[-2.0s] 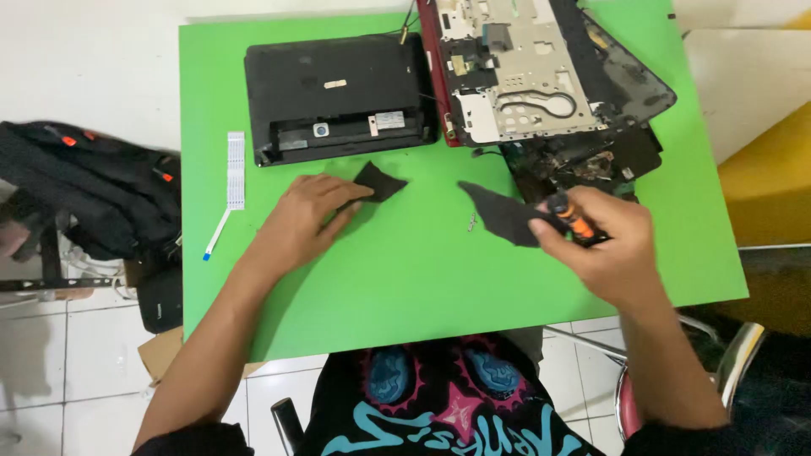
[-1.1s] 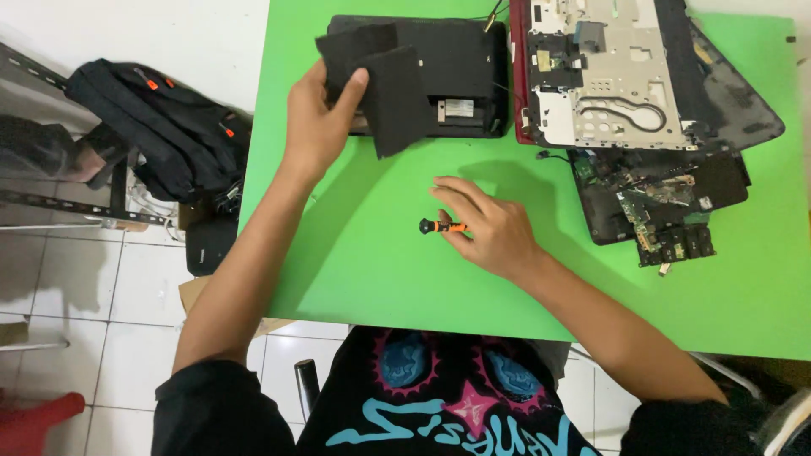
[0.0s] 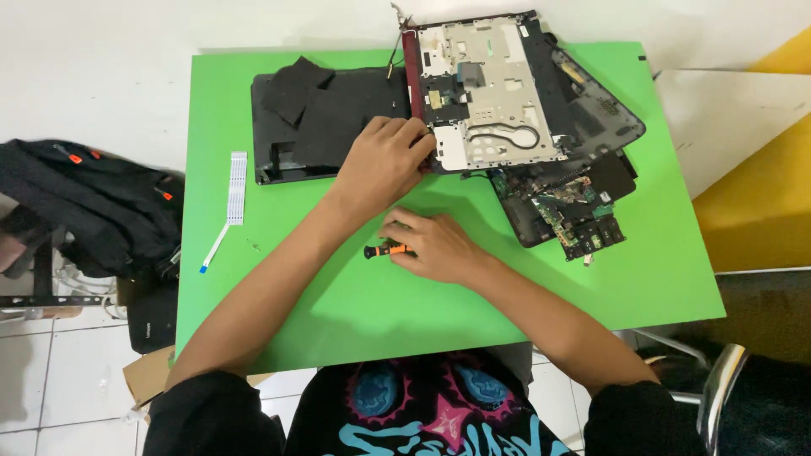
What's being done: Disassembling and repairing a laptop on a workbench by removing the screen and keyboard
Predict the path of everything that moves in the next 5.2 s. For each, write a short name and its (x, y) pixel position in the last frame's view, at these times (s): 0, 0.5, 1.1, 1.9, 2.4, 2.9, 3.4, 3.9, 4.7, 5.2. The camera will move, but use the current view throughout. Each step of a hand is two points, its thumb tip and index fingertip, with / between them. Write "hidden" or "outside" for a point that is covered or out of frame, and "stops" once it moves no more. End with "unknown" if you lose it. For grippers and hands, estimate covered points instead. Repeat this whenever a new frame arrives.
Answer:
orange and black screwdriver: (393, 250) (393, 248) (395, 246) (394, 250) (400, 242) (463, 191) (451, 191) (448, 179) (472, 164) (437, 181)
silver laptop keyboard deck: (488, 92) (464, 92) (459, 85) (381, 44) (153, 36) (385, 113) (371, 108) (291, 58) (350, 204) (356, 263)
red-framed laptop screen: (413, 79) (389, 77) (384, 79) (382, 58) (299, 36) (315, 90) (302, 88) (355, 148) (335, 104) (335, 104)
left hand: (407, 160)/(425, 148) (415, 166)/(442, 133) (431, 133)/(443, 112) (335, 100)/(339, 61) (236, 87)/(194, 131) (318, 158)/(347, 136) (358, 179)/(351, 144) (165, 124)/(190, 156) (222, 174)/(243, 182) (326, 174)/(318, 180)
right hand: (392, 254)/(382, 237) (390, 251)/(383, 234) (384, 253)/(405, 246) (398, 254)/(380, 236) (399, 247)/(387, 240) (456, 171)/(439, 172) (441, 167)/(434, 167) (423, 180)/(425, 160) (456, 175)/(461, 178) (425, 204)/(429, 198)

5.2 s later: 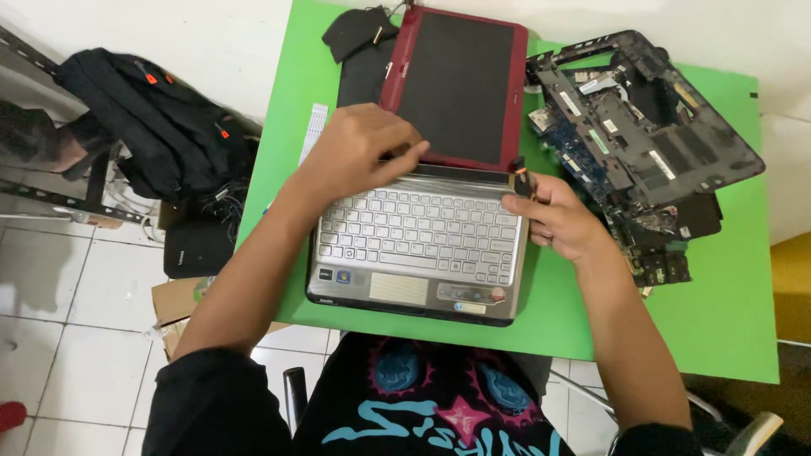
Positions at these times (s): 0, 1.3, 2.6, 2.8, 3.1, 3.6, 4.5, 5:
orange and black screwdriver: (522, 181) (536, 187) (548, 196) (545, 196) (537, 189) (543, 190) (599, 214) (608, 210)
red-framed laptop screen: (454, 89) (489, 88) (456, 107) (454, 117) (450, 114) (439, 113) (471, 116) (473, 128)
left hand: (427, 149)/(416, 154) (441, 138)/(425, 127) (373, 79)/(394, 107) (374, 89)/(389, 121) (379, 90)/(393, 120) (372, 101)/(384, 127) (423, 120)/(424, 118) (413, 118)/(404, 125)
right hand: (503, 202)/(508, 197) (508, 189)/(509, 166) (529, 180)/(540, 178) (526, 185)/(535, 182) (518, 185)/(522, 178) (506, 186)/(539, 142) (552, 179)/(566, 171) (568, 184)/(569, 170)

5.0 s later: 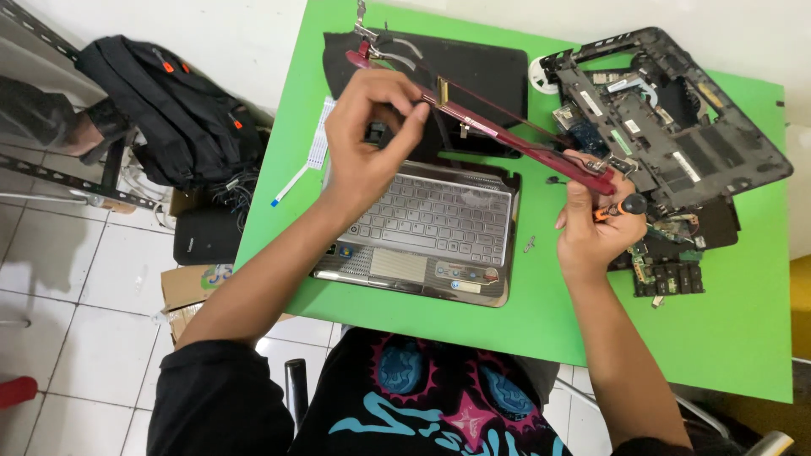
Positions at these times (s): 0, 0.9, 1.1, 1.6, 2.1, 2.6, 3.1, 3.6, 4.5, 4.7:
orange and black screwdriver: (618, 209) (613, 212) (605, 214) (585, 221) (543, 215) (554, 207) (567, 211) (563, 216) (554, 219) (554, 219)
red-framed laptop screen: (482, 117) (476, 119) (469, 115) (460, 121) (445, 122) (452, 114) stops
left hand: (421, 105)/(411, 112) (446, 138)/(456, 135) (452, 142)/(463, 143) (437, 140)/(436, 140) (451, 196)/(463, 179) (472, 193)/(476, 172) (517, 209)/(537, 188) (541, 218)/(546, 196) (540, 205)/(534, 202) (536, 204)/(531, 202)
right hand: (578, 180)/(580, 167) (570, 178)/(576, 167) (559, 182)/(570, 175) (526, 190)/(545, 179) (494, 211)/(500, 194) (501, 212)/(512, 192) (508, 209)/(525, 195) (517, 209)/(530, 195) (505, 206)/(521, 201) (503, 208)/(518, 201)

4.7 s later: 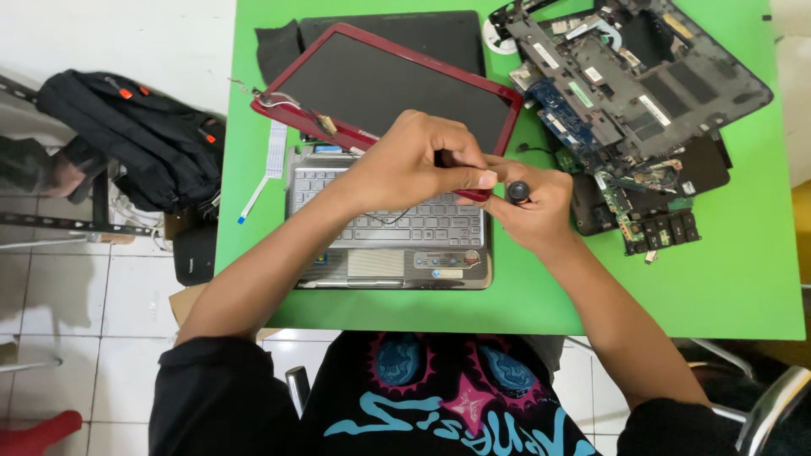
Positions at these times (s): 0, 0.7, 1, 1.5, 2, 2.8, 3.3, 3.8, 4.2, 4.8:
orange and black screwdriver: (518, 193) (535, 178) (531, 181) (512, 194) (527, 171) (454, 210) (441, 210) (453, 207) (463, 205) (465, 206)
red-framed laptop screen: (390, 99) (389, 95) (388, 96) (390, 100) (414, 100) (405, 79) stops
left hand: (490, 184)/(483, 182) (486, 193)/(494, 171) (474, 191)/(481, 167) (464, 145)/(460, 143) (364, 121)/(359, 129) (400, 200)/(404, 194) (373, 213)/(375, 205) (386, 199)/(380, 199) (394, 185)/(395, 179) (399, 184)/(403, 175)
right hand: (465, 190)/(479, 180) (494, 180)/(507, 162) (476, 182)/(487, 160) (457, 195)/(470, 176) (469, 187)/(482, 166) (438, 196)/(419, 186) (410, 200)/(405, 198) (413, 195)/(407, 189) (416, 187)/(414, 179) (420, 185)/(421, 178)

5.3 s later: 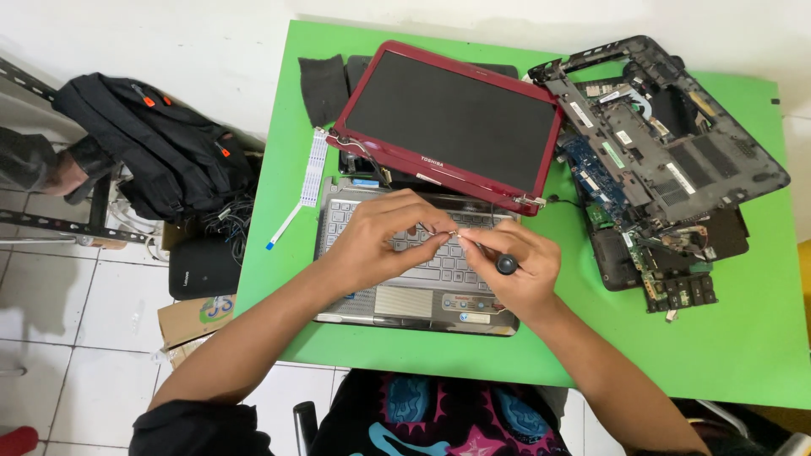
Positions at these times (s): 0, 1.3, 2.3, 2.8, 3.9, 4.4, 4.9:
orange and black screwdriver: (506, 263) (510, 274) (518, 268) (519, 279) (562, 190) (568, 202) (555, 231)
red-framed laptop screen: (447, 124) (447, 124) (447, 124) (447, 124) (447, 124) (456, 119) (429, 150)
left hand: (451, 237)/(459, 229) (442, 230)/(453, 227) (450, 242)/(458, 238) (448, 244)/(447, 245) (340, 141)/(322, 101) (326, 140)/(341, 131) (284, 128)/(291, 78)
right hand: (460, 238)/(462, 233) (469, 241)/(466, 244) (464, 245)/(469, 237) (458, 249)/(463, 247) (548, 181)/(536, 193) (540, 175)/(551, 175) (524, 204)/(538, 213)

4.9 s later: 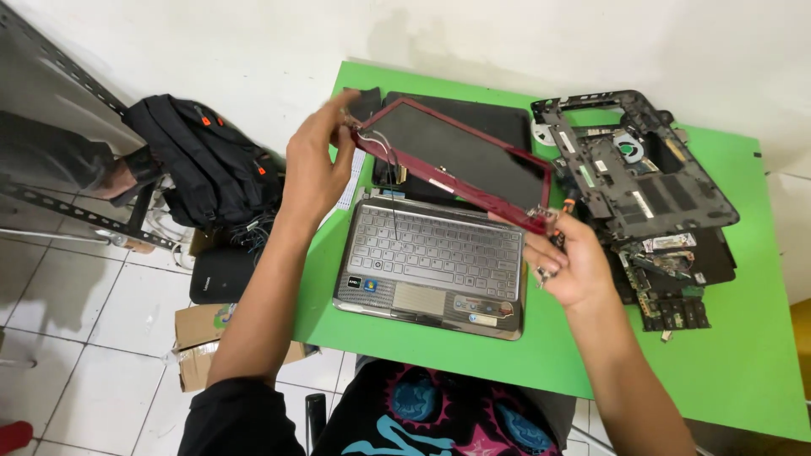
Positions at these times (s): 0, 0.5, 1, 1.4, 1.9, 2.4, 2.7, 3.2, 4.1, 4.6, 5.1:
large black sheet: hidden hidden (440, 160) (427, 168) (426, 172) (423, 171) (438, 175) (434, 130) (430, 142) stops
orange and black screwdriver: (560, 233) (577, 265) (723, 196) (733, 225) (729, 233) (733, 246) (682, 250) (665, 245) (536, 256) (527, 235) (529, 240)
red-framed laptop screen: (456, 161) (452, 177) (611, 109) (635, 151) (633, 156) (621, 157) (615, 156) (612, 157) (604, 156) stops
left hand: (343, 131)/(356, 93) (311, 137)/(296, 85) (447, 218)/(454, 178) (443, 206)/(449, 174) (422, 171)/(420, 174) (426, 194)/(428, 162) (435, 173)/(440, 165) (423, 142)/(426, 121) (464, 276)/(473, 234) (467, 263)/(479, 229) (479, 252)/(486, 237)
right hand: (535, 210)/(546, 217) (562, 249)/(566, 254) (689, 191)/(707, 218) (696, 214)/(719, 235) (710, 224)/(715, 194) (705, 226)/(708, 211) (654, 218)/(653, 211) (627, 221)/(633, 214) (572, 221)/(518, 251) (494, 252)/(510, 233) (515, 245)/(505, 236)

